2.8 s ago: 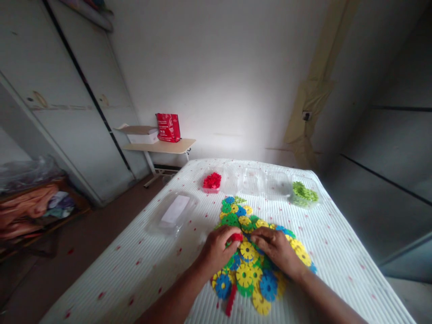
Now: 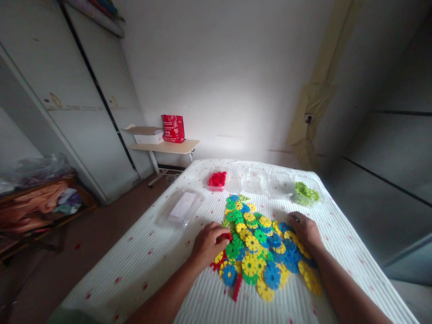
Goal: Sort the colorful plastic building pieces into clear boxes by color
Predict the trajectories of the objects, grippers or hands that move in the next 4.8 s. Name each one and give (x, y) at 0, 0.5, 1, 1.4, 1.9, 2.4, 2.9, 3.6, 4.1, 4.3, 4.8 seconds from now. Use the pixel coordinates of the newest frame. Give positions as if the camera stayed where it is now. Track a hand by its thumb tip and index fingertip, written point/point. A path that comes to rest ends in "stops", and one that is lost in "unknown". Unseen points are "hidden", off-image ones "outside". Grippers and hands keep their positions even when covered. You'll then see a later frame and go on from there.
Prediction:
small red plastic piece: (226, 237) (227, 237) (219, 201) (217, 176) hidden hidden hidden hidden hidden hidden hidden
blue snowflake disc: hidden hidden hidden hidden hidden (285, 227) (285, 227) (288, 227) (291, 227) (297, 223) (303, 218)
left hand: (226, 240)/(231, 232) (222, 235)/(228, 235) (220, 200)/(219, 200) (218, 172)/(216, 170) (217, 212)/(219, 212) (215, 215)/(219, 215) stops
right hand: (290, 217)/(287, 219) (289, 217)/(287, 218) (290, 217)/(287, 218) (290, 217)/(287, 218) (293, 218)/(289, 218) (290, 227)/(291, 229) (296, 233)/(291, 232) (287, 231)/(281, 224) (287, 232)/(282, 225) (294, 223)/(289, 220) (297, 218)/(298, 220)

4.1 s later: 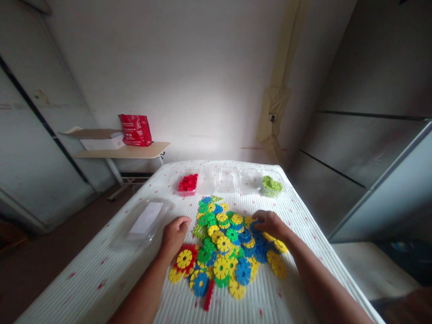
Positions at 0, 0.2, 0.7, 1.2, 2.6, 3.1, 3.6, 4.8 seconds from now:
blue snowflake disc: (257, 221) (260, 218) (262, 213) (244, 187) stops
green snowflake disc: hidden (263, 224) (263, 224) (263, 224) hidden (245, 221) (247, 209) (230, 183)
right hand: (257, 226)/(253, 219) (261, 217)/(258, 214) (264, 211)/(265, 212) (257, 179)/(257, 178) (246, 216)/(242, 216) (245, 225)/(241, 223) (246, 212)/(243, 213) (221, 200)/(218, 200)

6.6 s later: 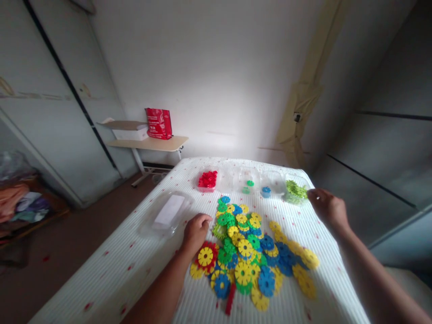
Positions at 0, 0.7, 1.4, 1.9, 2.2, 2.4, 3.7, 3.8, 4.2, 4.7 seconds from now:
yellow snowflake disc: (311, 258) (311, 258) (311, 258) (311, 258) (307, 253) (309, 255) (296, 244) (298, 244) (301, 240) (295, 241)
right hand: (310, 194)/(308, 196) (298, 234)/(296, 235) (299, 233)/(296, 235) (315, 256)/(306, 245) (310, 257)/(301, 248) (312, 264)/(302, 249) (296, 250)/(292, 239) (296, 249)/(293, 239) (302, 247)/(294, 237) (293, 246)/(290, 235)

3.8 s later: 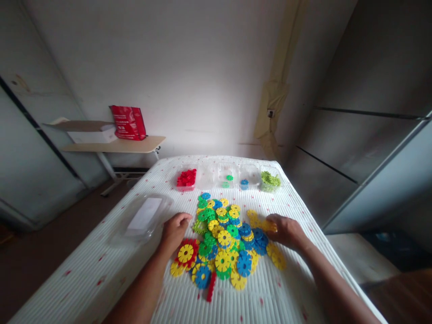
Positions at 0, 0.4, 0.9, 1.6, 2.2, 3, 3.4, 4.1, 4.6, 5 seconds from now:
yellow snowflake disc: (271, 227) (274, 223) (269, 225) (245, 200) (204, 182) stops
blue snowflake disc: hidden (274, 236) (274, 236) (274, 236) (273, 236) (272, 236) (262, 236) (276, 235) (261, 204) (242, 184)
right hand: (270, 231)/(267, 223) (274, 229)/(268, 221) (268, 229)/(265, 220) (243, 205)/(243, 198) (212, 183)/(213, 179) (263, 236)/(259, 227) (259, 238)/(254, 232) (278, 241)/(273, 235) (261, 208)/(258, 200) (249, 187)/(248, 180)

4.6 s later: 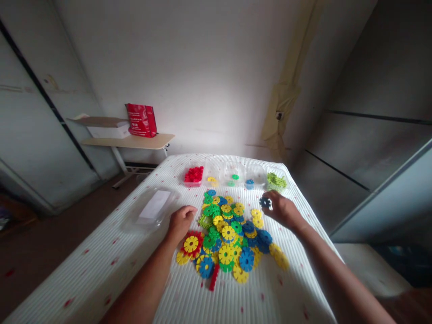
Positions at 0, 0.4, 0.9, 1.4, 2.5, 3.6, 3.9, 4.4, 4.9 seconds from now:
blue snowflake disc: (266, 202) (249, 182) stops
red toothed ring: (192, 244) (192, 244) (192, 244) (193, 242) (188, 198) (194, 171) hidden hidden hidden
red notched stick: (214, 277) (214, 277) (214, 277) (214, 277) (214, 277) (214, 277) (214, 277) (216, 280) (206, 225)
yellow snowflake disc: (191, 244) (191, 244) (191, 244) (191, 240) (203, 229) (203, 229) hidden hidden hidden
left hand: (193, 213)/(197, 212) (191, 213)/(197, 212) (194, 225)/(199, 218) (188, 253)/(202, 231) (192, 204)/(187, 190) (191, 209)/(197, 207) (193, 237)/(198, 239) (225, 307)/(210, 287) (200, 230)/(200, 233)
right hand: (266, 207)/(263, 199) (255, 186)/(254, 179) (274, 213)/(272, 213) stops

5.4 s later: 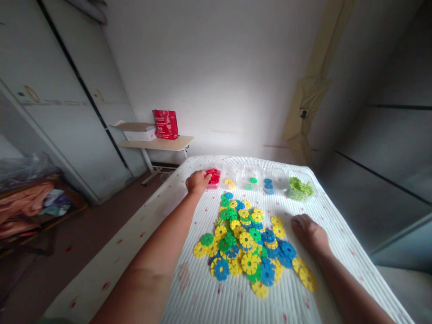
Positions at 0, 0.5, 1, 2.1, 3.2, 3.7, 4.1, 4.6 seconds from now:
lime green lattice piece: hidden hidden hidden hidden (278, 199) (300, 174) (296, 181) (296, 181)
left hand: (211, 176)/(208, 172) (219, 236)/(221, 232) (241, 275)/(246, 241) (223, 224)/(228, 225) (230, 224)/(234, 222) (228, 223)/(233, 223) (228, 223)/(233, 225) (218, 220)/(223, 219)
right hand: (295, 222)/(293, 224) (294, 222)/(292, 224) (252, 257)/(245, 236) (267, 237)/(262, 228) (281, 204)/(281, 196) (302, 175)/(303, 177) unknown

